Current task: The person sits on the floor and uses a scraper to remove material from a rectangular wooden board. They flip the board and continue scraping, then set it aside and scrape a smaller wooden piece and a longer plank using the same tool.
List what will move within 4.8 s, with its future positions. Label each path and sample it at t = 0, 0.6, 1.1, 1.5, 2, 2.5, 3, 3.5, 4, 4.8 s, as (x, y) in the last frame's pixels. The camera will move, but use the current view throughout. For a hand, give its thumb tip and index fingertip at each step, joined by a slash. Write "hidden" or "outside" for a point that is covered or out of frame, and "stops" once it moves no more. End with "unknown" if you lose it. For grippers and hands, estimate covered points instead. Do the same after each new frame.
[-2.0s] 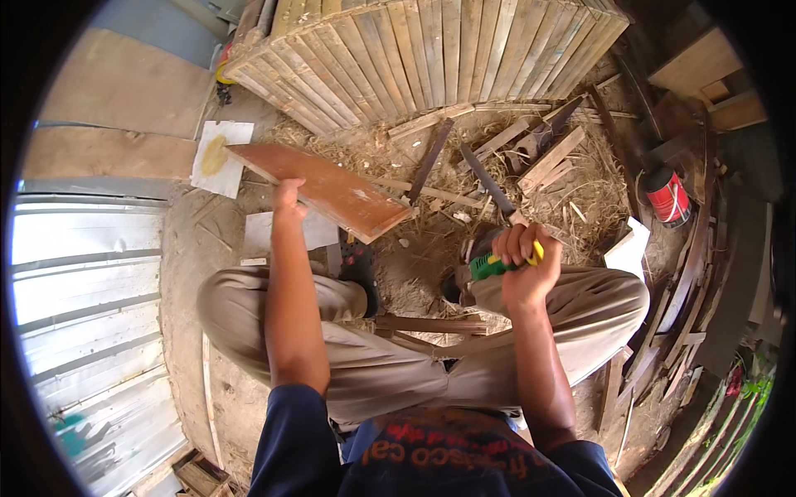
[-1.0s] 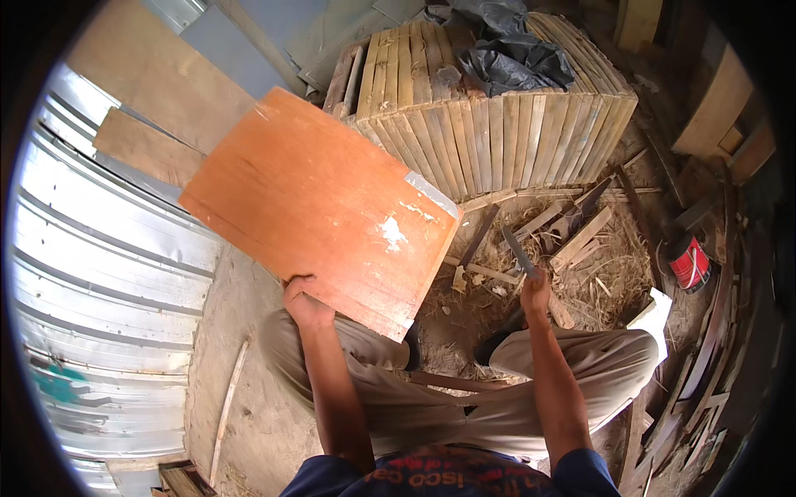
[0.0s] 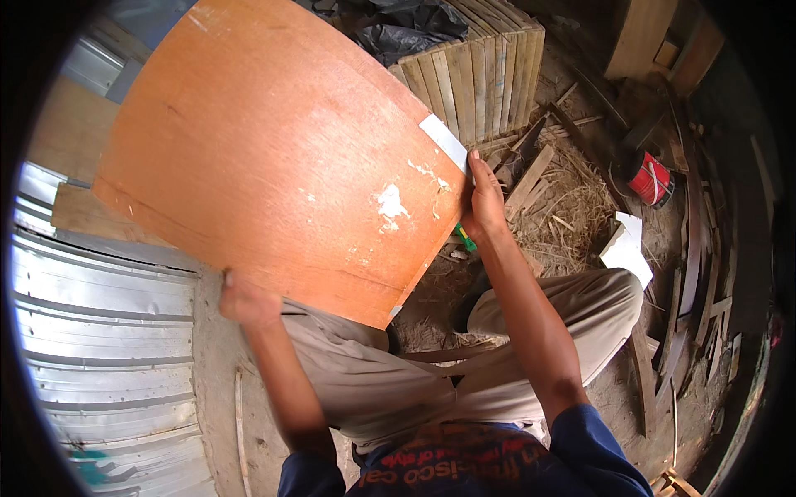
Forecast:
rectangular plywood board: (280, 162) (311, 217) (328, 225) (333, 244) (339, 238) (334, 236) (334, 238) (337, 238) (337, 236) (346, 241)
machete with wooden handle: (479, 205) (481, 237) (495, 240) (478, 231) (425, 287) (419, 282) (416, 285) (417, 279) (416, 273) (424, 282)
left hand: (227, 281)/(227, 235) (257, 221)/(263, 220) (291, 237)/(295, 235) (262, 236)/(267, 231) (255, 216)/(247, 206) (259, 215)/(254, 207) (260, 224)/(254, 216) (261, 229)/(255, 221) (267, 235)/(259, 227) (261, 232)/(256, 225)
right hand: (475, 151)/(462, 158) (512, 257)/(524, 248) (519, 253)/(521, 244) (510, 265)/(508, 253) (448, 330)/(453, 304) (437, 321)/(446, 296) (433, 331)/(439, 312) (428, 329)/(432, 311) (420, 311)/(430, 293) (431, 333)/(436, 319)

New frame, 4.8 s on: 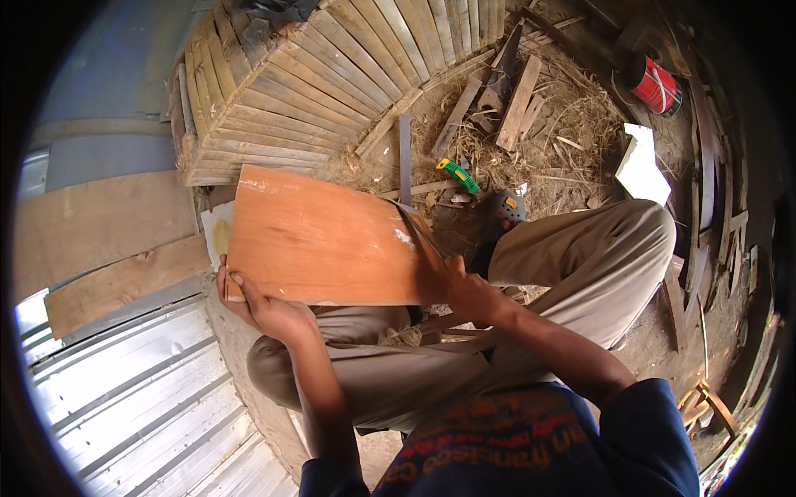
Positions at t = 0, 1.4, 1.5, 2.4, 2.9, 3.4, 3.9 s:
right hand: (452, 299)/(454, 280) (457, 295)/(458, 268) (454, 295)/(453, 266) (459, 284)/(453, 267) (453, 289)/(450, 269) stops

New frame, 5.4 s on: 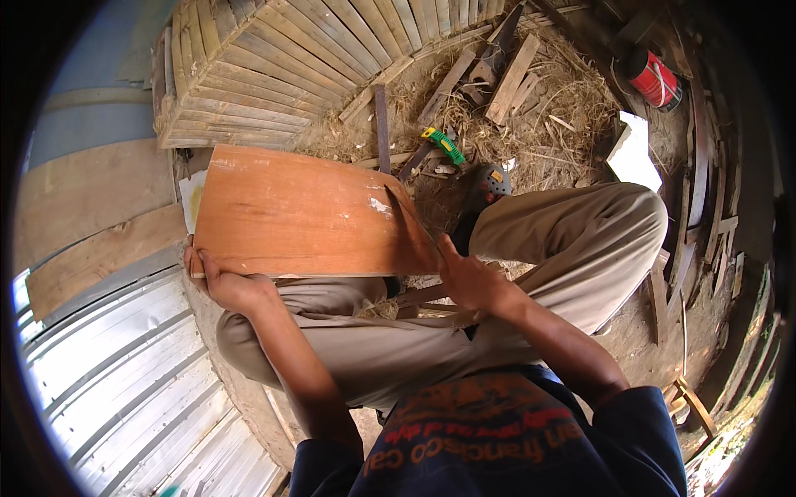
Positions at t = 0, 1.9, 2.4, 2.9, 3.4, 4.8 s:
rectangular plywood board: (308, 215) (306, 218) (297, 208) (288, 195) (352, 142) outside
machete with wooden handle: (423, 226) (425, 243) (429, 243) (490, 138) (507, 116) hidden
left hand: (204, 253)/(189, 247) (201, 252)/(187, 248) (194, 248)/(192, 229) (197, 233)/(210, 188) (368, 139)/(303, 90) (302, 1)/(331, 13)
right hand: (445, 278)/(443, 246) (467, 303)/(466, 268) (466, 285)/(466, 251) (501, 170)/(517, 155) (516, 162)/(532, 139) (681, 55)/(658, 51)

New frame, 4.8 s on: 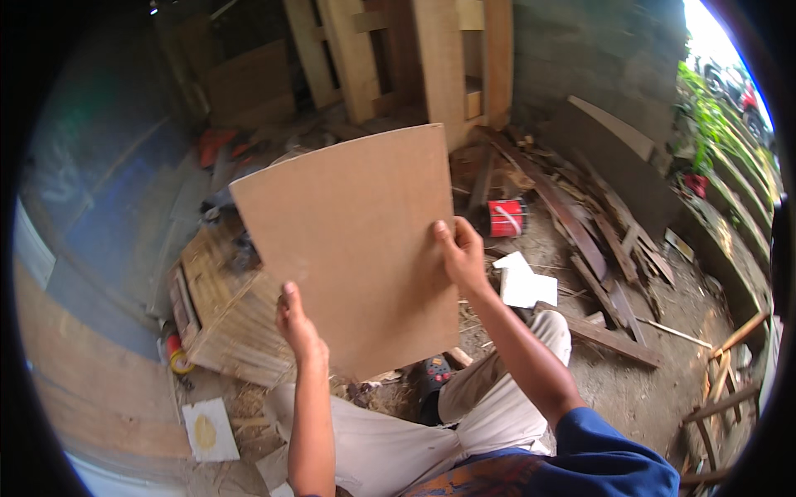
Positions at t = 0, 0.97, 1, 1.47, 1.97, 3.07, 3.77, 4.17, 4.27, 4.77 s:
rectangular plywood board: (354, 248) (242, 321) (234, 318) (218, 302) (218, 302) (235, 307) (234, 286) (229, 251) (228, 274) (285, 355)
machete with wooden handle: hidden hidden hidden (244, 246) (266, 250) (427, 333) (412, 315) stops
left hand: (286, 283)/(297, 287) (207, 382)/(222, 373) (211, 384)/(226, 379) (194, 367)/(208, 360) (197, 370)/(209, 372) (228, 355)/(235, 345) (273, 370)/(276, 347) (326, 398)/(345, 371) (299, 426)/(315, 391) (260, 360)/(228, 326)
right hand: (436, 223)/(435, 228) (337, 303)/(346, 317) (323, 298)/(333, 312) (259, 272)/(271, 279) (291, 266)/(290, 287) (447, 360)/(456, 347) (315, 313)/(316, 315) (303, 293)/(321, 276) (300, 300)/(321, 281) (311, 345)/(311, 320)

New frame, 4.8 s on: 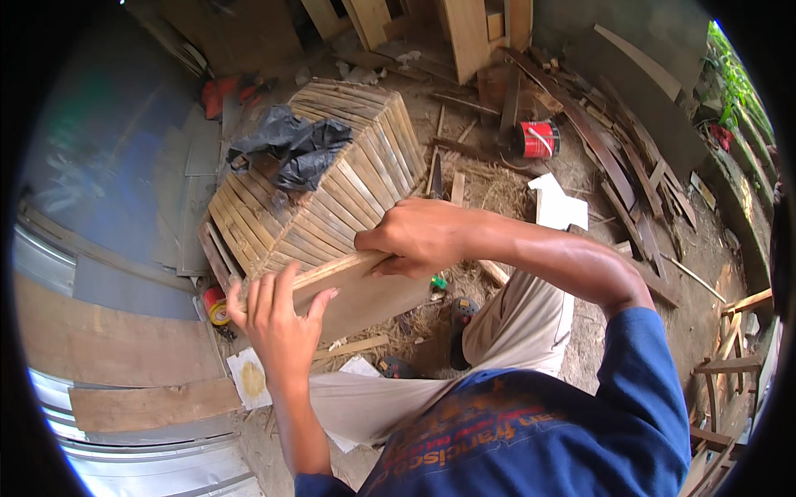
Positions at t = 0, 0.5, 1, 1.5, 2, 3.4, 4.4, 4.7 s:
rectangular plywood board: (354, 292) (356, 307) (351, 301) (354, 295) (362, 304) (371, 331) (374, 323) (373, 323)
hammer with green and yellow handle: (438, 285) (438, 285) (429, 284) (426, 286) (444, 287) (411, 306) (426, 294) (425, 298)
left hand: (325, 301)/(290, 272) (319, 318)/(300, 324) (318, 291)/(300, 298) (337, 272)/(325, 277) (346, 281)/(336, 290) (371, 304)/(357, 302) (386, 302)/(370, 299) (376, 302)/(363, 300)
right hand: (382, 278)/(378, 253) (465, 244)/(450, 233) (429, 286)/(437, 274) (423, 285)/(439, 281) (437, 291)/(440, 281) (416, 306)/(420, 307) (435, 303)/(444, 302) (431, 306)/(433, 306)

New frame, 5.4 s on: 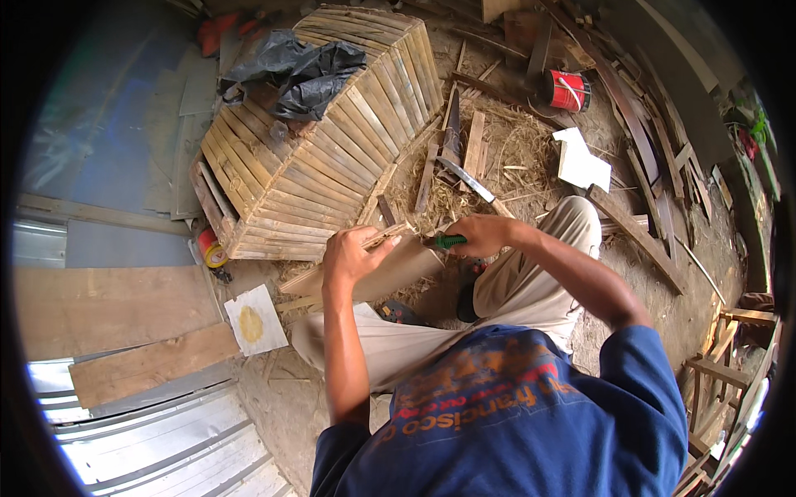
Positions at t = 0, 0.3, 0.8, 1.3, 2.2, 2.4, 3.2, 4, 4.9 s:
rectangular plywood board: (392, 263) (391, 269) (391, 269) (393, 264) (380, 275) (383, 299) (385, 304) (383, 271) (382, 274)
hammer with green and yellow handle: (449, 241) (449, 237) (458, 243) (457, 245) (488, 292) (490, 302) (479, 287) (473, 263) (465, 307)
left hand: (396, 240)/(379, 239) (405, 250)/(385, 245) (404, 257)/(384, 252) (400, 251)/(381, 251) (407, 274)/(391, 268) (419, 306)/(399, 293) (426, 312)/(404, 301) (419, 266)/(399, 259) (399, 266)/(379, 263)
right hand: (454, 252)/(455, 246) (460, 246)/(466, 240) (461, 255)/(454, 244) (457, 256)/(454, 252) (467, 289)/(473, 296) (468, 306)/(476, 310) (480, 298)/(501, 300) (478, 277)/(476, 258) (452, 298)/(450, 309)

